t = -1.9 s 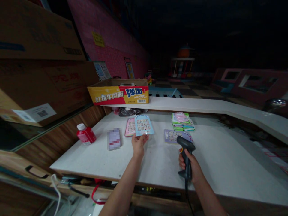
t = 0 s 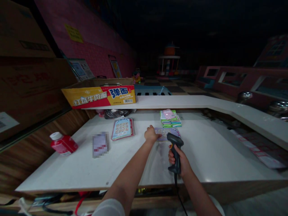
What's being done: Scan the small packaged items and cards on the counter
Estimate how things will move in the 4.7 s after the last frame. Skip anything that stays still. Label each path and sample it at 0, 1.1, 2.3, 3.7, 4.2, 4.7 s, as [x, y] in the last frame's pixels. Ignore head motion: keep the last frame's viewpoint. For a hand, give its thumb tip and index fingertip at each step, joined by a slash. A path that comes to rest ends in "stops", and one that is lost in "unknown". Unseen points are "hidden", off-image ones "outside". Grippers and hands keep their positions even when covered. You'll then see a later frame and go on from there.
black barcode scanner: [176, 148] [177, 148] [162, 150] [174, 149] stops
purple sticker card: [166, 133] hidden [139, 123] [116, 132] [117, 130] [117, 129]
right hand: [174, 145]/[170, 147] [175, 145]/[171, 148] [156, 149]/[159, 153] [172, 147]/[169, 149] stops

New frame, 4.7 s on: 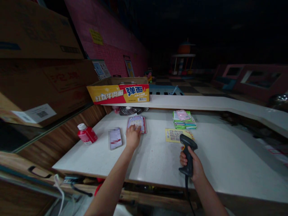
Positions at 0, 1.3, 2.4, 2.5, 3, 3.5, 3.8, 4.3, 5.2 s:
black barcode scanner: [189, 149] [187, 150] [182, 150] [183, 149] [183, 147] [187, 148] [186, 147] [187, 148] [189, 146]
yellow sticker card: [177, 136] [177, 130] [159, 123] [158, 122] [158, 122] [160, 126] [139, 120] [137, 124] [135, 124]
left hand: [141, 131]/[141, 127] [167, 129]/[164, 129] unknown
right hand: [187, 147]/[183, 150] [187, 149]/[181, 149] [177, 147]/[177, 151] [178, 146]/[178, 150] [180, 143]/[177, 146] [185, 144]/[182, 147] [185, 144]/[181, 147] [185, 145]/[181, 147] [187, 143]/[183, 145]

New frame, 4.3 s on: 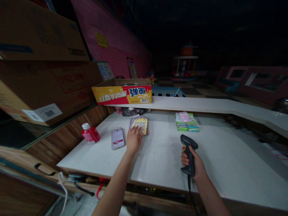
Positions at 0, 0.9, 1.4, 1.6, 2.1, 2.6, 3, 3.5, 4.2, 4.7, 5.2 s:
black barcode scanner: [189, 150] [191, 148] [199, 144] [201, 143] [201, 144] [199, 144] [188, 148] [188, 149] [197, 145] [198, 146] [200, 146]
small pink packet: [184, 116] [184, 116] [184, 116] [185, 113] [181, 112] [166, 125] [163, 127] [163, 127] [159, 127] [154, 125] [153, 125]
left hand: [141, 133]/[142, 128] [160, 129]/[161, 126] [182, 117]/[179, 115] [189, 115]/[178, 112] [186, 117]/[178, 114] [166, 126]/[164, 127] [162, 128]/[160, 129] [161, 129]/[160, 129] [161, 133]/[162, 131] [163, 133]/[158, 128] [163, 133]/[158, 128]
right hand: [188, 147]/[184, 149] [190, 145]/[185, 147] [198, 139]/[193, 142] [200, 139]/[195, 142] [200, 140]/[195, 142] [198, 140]/[193, 143] [184, 145]/[183, 148] [182, 147]/[183, 151] [195, 142]/[191, 144] [196, 143]/[192, 144] [198, 143]/[194, 144]

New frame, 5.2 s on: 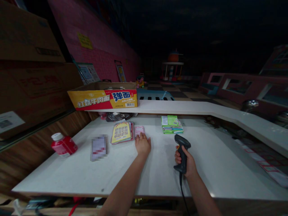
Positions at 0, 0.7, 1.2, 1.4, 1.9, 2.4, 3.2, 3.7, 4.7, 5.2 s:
black barcode scanner: [183, 149] [184, 148] [186, 147] [186, 147] [186, 147] [180, 149] [172, 154] [178, 147] stops
small green packet: [173, 120] [173, 120] [173, 120] [173, 117] [171, 119] [150, 131] [150, 132] [150, 134] [144, 138] [141, 132]
left hand: [149, 138]/[144, 133] [151, 137]/[147, 133] [174, 120]/[168, 117] [176, 121]/[167, 118] [170, 121]/[166, 120] [149, 136]/[146, 136] [149, 137]/[146, 137] [148, 135]/[146, 135] [151, 147]/[147, 137] [149, 140]/[145, 133]
right hand: [181, 146]/[177, 148] [183, 145]/[180, 146] [185, 143]/[181, 147] [185, 143]/[180, 146] [184, 143]/[180, 146] [179, 145]/[174, 148] [166, 152]/[168, 157] [177, 143]/[173, 146] stops

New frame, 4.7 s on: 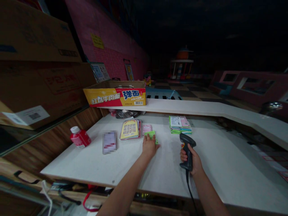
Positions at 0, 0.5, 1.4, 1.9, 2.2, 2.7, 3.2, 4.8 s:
black barcode scanner: [188, 148] [187, 147] [188, 146] [189, 145] [189, 146] [182, 150] [181, 159] [188, 147]
small green packet: [151, 136] [149, 130] [146, 134] stops
small white-blue packet: [176, 121] [176, 121] [176, 121] [175, 120] [168, 129] [164, 137] [164, 137] hidden
left hand: [159, 145]/[154, 135] [156, 138]/[152, 131] [166, 130]/[166, 128] [171, 124]/[168, 123] [162, 129]/[162, 131] [156, 134]/[157, 136] [156, 134]/[157, 136] unknown
right hand: [186, 144]/[183, 146] [186, 144]/[183, 146] [187, 143]/[183, 144] [188, 142]/[184, 144] [188, 142]/[184, 144] [178, 147]/[177, 151] [175, 159]/[178, 164] [187, 143]/[183, 145]

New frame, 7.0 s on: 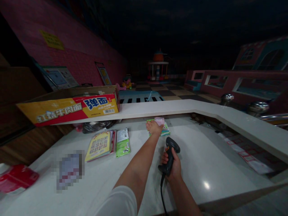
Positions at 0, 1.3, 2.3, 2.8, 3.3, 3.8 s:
black barcode scanner: [171, 152] [160, 167] [165, 155] stops
small pink packet: [160, 121] [136, 143] [135, 143] [120, 148] [119, 149] [120, 146]
left hand: [163, 125]/[153, 123] [139, 147]/[137, 147] [137, 146]/[135, 147] [121, 144]/[122, 148] [125, 159]/[124, 152] [127, 155]/[130, 148]
right hand: [171, 147]/[167, 150] [153, 167]/[157, 170] [163, 151]/[161, 153] stops

